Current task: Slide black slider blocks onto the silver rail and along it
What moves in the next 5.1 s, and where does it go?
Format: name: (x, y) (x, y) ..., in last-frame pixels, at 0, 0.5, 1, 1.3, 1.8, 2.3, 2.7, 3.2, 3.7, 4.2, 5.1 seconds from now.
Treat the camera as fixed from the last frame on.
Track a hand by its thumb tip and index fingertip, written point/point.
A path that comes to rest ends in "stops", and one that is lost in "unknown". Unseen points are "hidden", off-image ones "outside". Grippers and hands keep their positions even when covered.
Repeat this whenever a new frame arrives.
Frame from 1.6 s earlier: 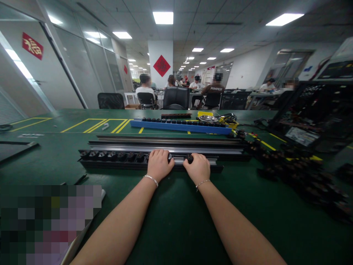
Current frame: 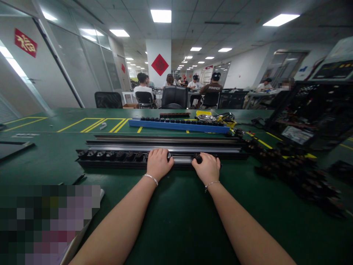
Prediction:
black slider block: (199, 158) (202, 158) (203, 158) (205, 158) (206, 158) (208, 158) (208, 158) (209, 158) (211, 157) (213, 157) (216, 158)
right hand: (196, 159)/(197, 157) (199, 159)/(200, 158) (201, 159)/(201, 158) (202, 159)/(203, 158) (203, 159)/(205, 156) (204, 159)/(206, 157) (205, 160)/(206, 155) (207, 160)/(207, 155) (209, 160)/(210, 153) (209, 159)/(213, 154) (212, 160)/(215, 155)

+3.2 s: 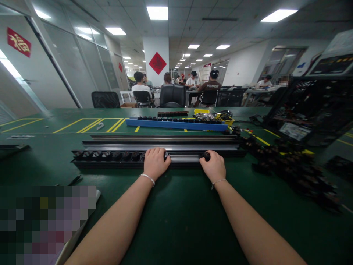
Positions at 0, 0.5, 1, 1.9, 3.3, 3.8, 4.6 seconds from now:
black slider block: (207, 156) (209, 155) (210, 155) (214, 155) (218, 156) (220, 156) (236, 155)
right hand: (204, 158)/(205, 153) (206, 158)/(208, 152) (206, 158)/(211, 152) (209, 158)/(212, 153) (212, 158)/(215, 155) (214, 158)/(216, 154) (228, 157)/(231, 154)

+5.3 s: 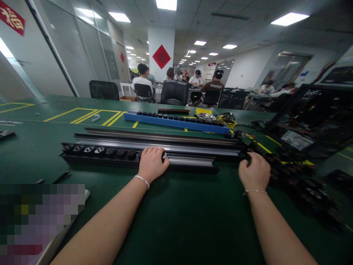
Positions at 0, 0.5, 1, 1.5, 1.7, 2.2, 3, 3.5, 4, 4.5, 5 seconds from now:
black slider block: (165, 156) (165, 156) (167, 156) (171, 156) (171, 156) (173, 157) (174, 157) (176, 157) (176, 158) (178, 158) (180, 158)
left hand: (165, 158)/(165, 154) (166, 158)/(166, 153) (169, 158)/(168, 153) (172, 159)/(169, 152) (173, 160)/(170, 152) (175, 160)/(171, 156) (175, 161)/(173, 155) (176, 162)/(174, 155) (179, 164)/(172, 153) (181, 166)/(174, 154) (181, 167)/(175, 154)
right hand: (243, 162)/(244, 153) (201, 170)/(198, 157) (201, 171)/(198, 159) stops

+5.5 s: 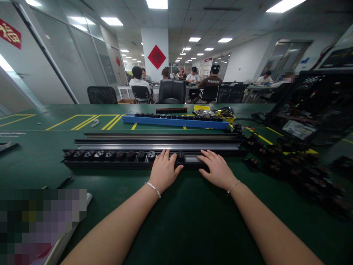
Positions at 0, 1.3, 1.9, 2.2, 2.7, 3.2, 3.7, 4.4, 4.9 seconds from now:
black slider block: (180, 157) (184, 157) (188, 156) (189, 156) (191, 156) (193, 156) (195, 156) (198, 157) (200, 158)
right hand: (201, 169)/(198, 158) (196, 171)/(188, 161) (198, 170)/(190, 161) (199, 169)/(191, 161) (200, 169)/(192, 162) (201, 167)/(195, 162) (202, 167)/(196, 162) (194, 158)/(197, 154) (196, 158)/(198, 155)

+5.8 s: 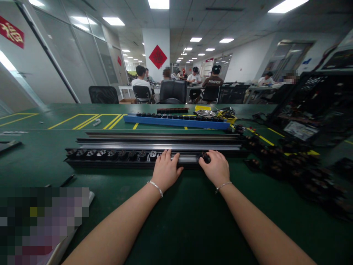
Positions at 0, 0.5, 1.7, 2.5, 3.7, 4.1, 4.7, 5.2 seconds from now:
black slider block: (206, 158) (209, 157) (214, 157) (217, 157) hidden hidden hidden hidden
right hand: (202, 158)/(203, 156) (205, 158)/(206, 157) (210, 157)/(210, 157) (213, 157)/(214, 155) (249, 172)/(257, 176) (259, 164)/(258, 162) (199, 166)/(197, 154) (198, 166)/(197, 158)

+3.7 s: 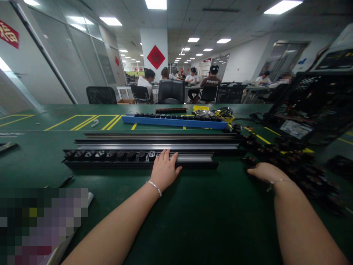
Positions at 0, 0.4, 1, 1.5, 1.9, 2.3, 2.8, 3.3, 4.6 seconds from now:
black slider block: hidden hidden hidden (158, 156) (160, 156) (162, 156) (164, 156) (166, 156) (168, 156)
right hand: (246, 170)/(254, 174) (255, 163)/(255, 160) (197, 165)/(195, 154) (197, 165)/(196, 158) (197, 166)/(197, 161) unknown

